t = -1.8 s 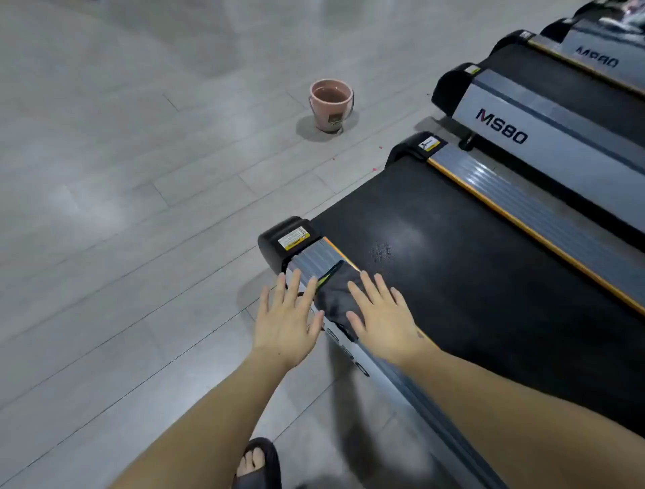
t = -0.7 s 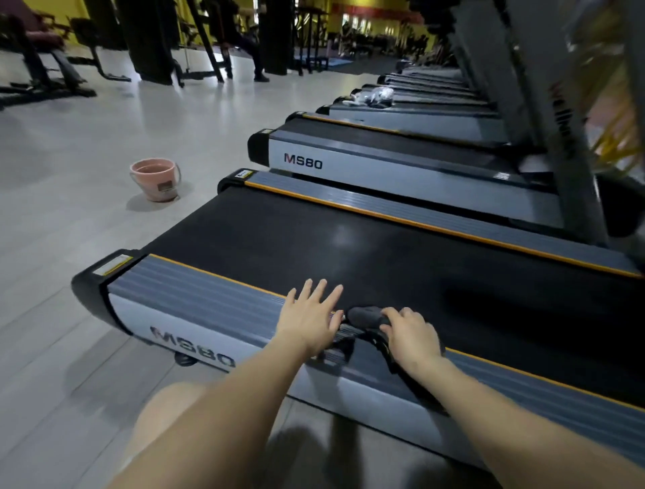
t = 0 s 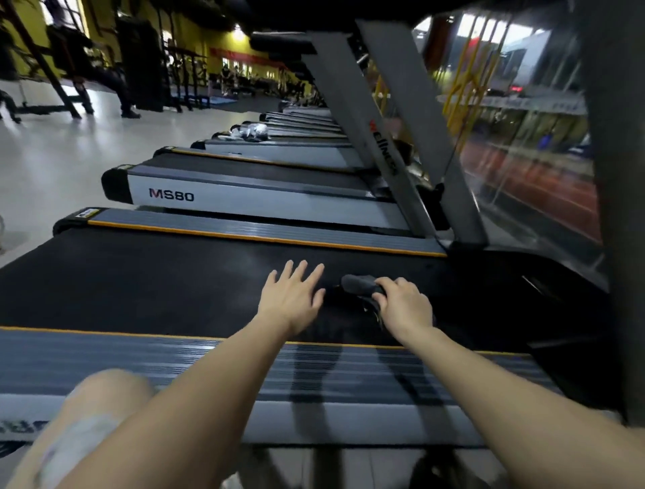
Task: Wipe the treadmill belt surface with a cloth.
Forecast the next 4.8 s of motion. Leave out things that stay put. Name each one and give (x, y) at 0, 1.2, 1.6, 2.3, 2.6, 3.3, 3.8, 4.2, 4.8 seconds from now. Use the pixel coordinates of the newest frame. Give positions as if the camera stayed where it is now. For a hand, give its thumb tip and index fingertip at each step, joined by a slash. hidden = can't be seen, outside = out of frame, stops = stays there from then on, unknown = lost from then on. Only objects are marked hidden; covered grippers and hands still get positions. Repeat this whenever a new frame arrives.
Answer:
dark gray and green cloth: (369, 291) (401, 275) (402, 265) (438, 262) (391, 262) (406, 260) (394, 260) (401, 261) (394, 264)
left hand: (322, 286)/(320, 262) (369, 275)/(369, 264) (375, 265)/(375, 256) (375, 268)/(375, 262) stops
right hand: (375, 292)/(378, 283) (406, 276)/(409, 271) (403, 262)/(408, 256) (437, 262)/(438, 264) (392, 263)/(392, 261) (407, 262)/(405, 259) (396, 262)/(393, 259) (402, 264)/(400, 261) (397, 268)/(397, 264)

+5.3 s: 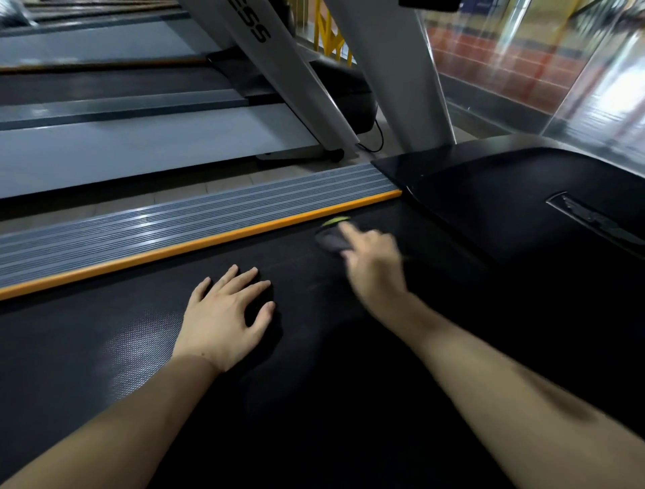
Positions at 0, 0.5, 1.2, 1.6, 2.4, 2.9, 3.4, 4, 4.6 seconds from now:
dark gray and green cloth: (343, 240) (408, 223) (335, 255) (415, 227) (305, 292) (325, 286) (367, 264) (350, 286) (342, 303)
left hand: (268, 302)/(268, 282) (268, 302)/(265, 282) (268, 303)/(265, 284) (269, 302)/(268, 285) (269, 304)/(266, 287) (267, 303)/(266, 288) (282, 317)/(274, 297) (338, 368)/(308, 295) (339, 365)/(307, 295)
right hand: (346, 256)/(346, 234) (408, 232)/(405, 225) (342, 270)/(336, 262) (415, 239)/(415, 231) (311, 308)/(303, 291) (338, 305)/(329, 289) (375, 281)/(372, 276) (365, 301)/(364, 272) (356, 318)/(354, 293)

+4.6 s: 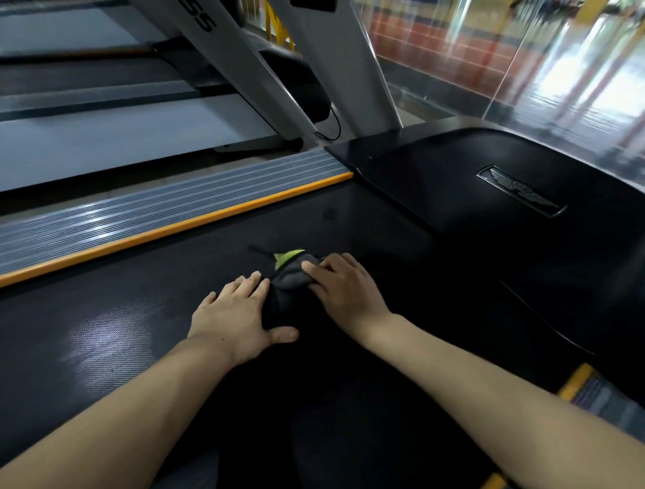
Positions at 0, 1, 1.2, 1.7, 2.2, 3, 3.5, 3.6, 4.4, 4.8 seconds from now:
dark gray and green cloth: (299, 274) (358, 249) (327, 268) (303, 286) (324, 284) (424, 237) (409, 245) (423, 240) (329, 302) (414, 257)
left hand: (299, 327)/(268, 271) (299, 325)/(268, 271) (299, 325)/(267, 272) (299, 324)/(267, 271) (298, 323)/(267, 273) (317, 357)/(277, 293) stops
right hand: (313, 287)/(310, 265) (363, 266)/(368, 258) (339, 280)/(336, 268) (318, 305)/(314, 287) (338, 297)/(333, 289) (423, 249)/(423, 244) (414, 258)/(414, 252) (427, 251)/(427, 245) (340, 320)/(337, 304) (415, 272)/(414, 264)

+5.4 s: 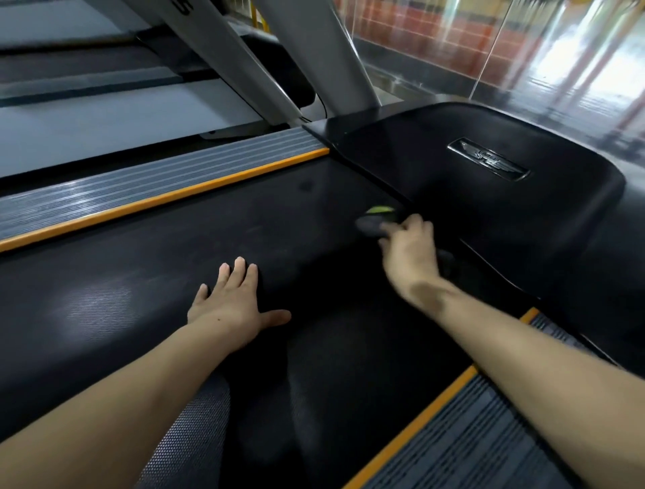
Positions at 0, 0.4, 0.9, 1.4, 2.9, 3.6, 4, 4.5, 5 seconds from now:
dark gray and green cloth: (384, 226) (397, 221) (363, 243) (340, 271) (355, 281) (342, 301) (361, 299) (413, 282) (452, 266)
left hand: (287, 309)/(251, 257) (302, 323)/(263, 274) (308, 348)/(260, 280) (308, 348)/(260, 280) (308, 348)/(261, 281) (307, 348)/(261, 280) (307, 347)/(260, 281) (323, 392)/(276, 321) (320, 389)/(274, 320)
right hand: (385, 241)/(386, 231) (404, 236)/(402, 222) (374, 257)/(369, 243) (355, 289)/(347, 271) (359, 299)/(355, 284) (357, 320)/(349, 297) (366, 317)/(365, 301) (418, 301)/(417, 290) (461, 276)/(463, 267)

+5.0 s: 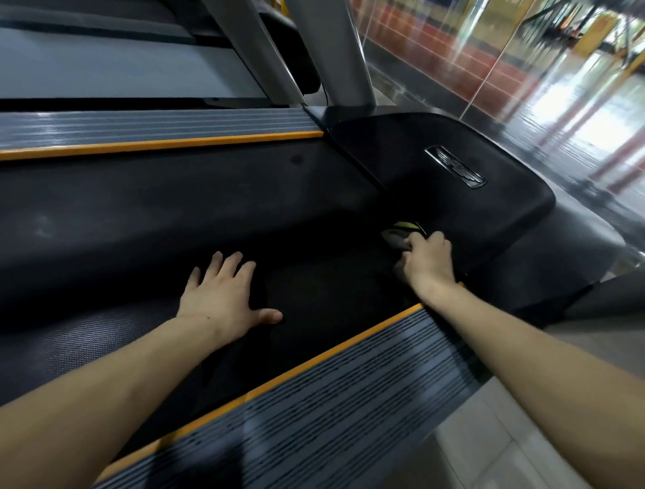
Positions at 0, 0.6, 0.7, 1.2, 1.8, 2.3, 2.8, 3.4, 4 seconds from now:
dark gray and green cloth: (405, 241) (407, 241) (387, 246) (377, 249) (251, 292) (231, 220) (241, 168) (198, 156) (80, 168)
left hand: (282, 310)/(252, 256) (281, 309)/(251, 256) (282, 308)/(251, 256) (226, 306)/(226, 276) (165, 330)/(160, 292) (158, 273)/(157, 245) (118, 209)/(120, 190) (47, 203)/(53, 186) (41, 210)/(46, 194)
right hand: (411, 250)/(414, 244) (415, 252)/(415, 246) (393, 262)/(391, 251) (381, 261)/(377, 251) (260, 298)/(260, 292) (238, 226)/(238, 222) (242, 167)/(245, 165) (204, 156)/(206, 156) (83, 170)/(85, 168)

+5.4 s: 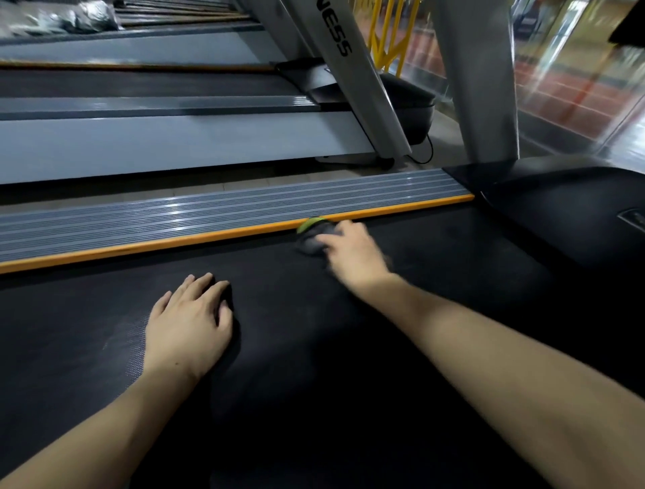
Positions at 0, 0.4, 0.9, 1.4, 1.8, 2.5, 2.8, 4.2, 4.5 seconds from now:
dark gray and green cloth: (321, 240) (244, 262) (331, 235) (391, 233) (369, 249) (399, 250) (242, 265) (397, 254) (263, 292)
right hand: (328, 251)/(318, 244) (257, 279)/(249, 270) (330, 247)/(318, 237) (393, 242)/(389, 233) (384, 260)/(376, 250) (408, 262)/(412, 237) (249, 272)/(253, 252) (403, 262)/(405, 246) (275, 302)/(276, 284)

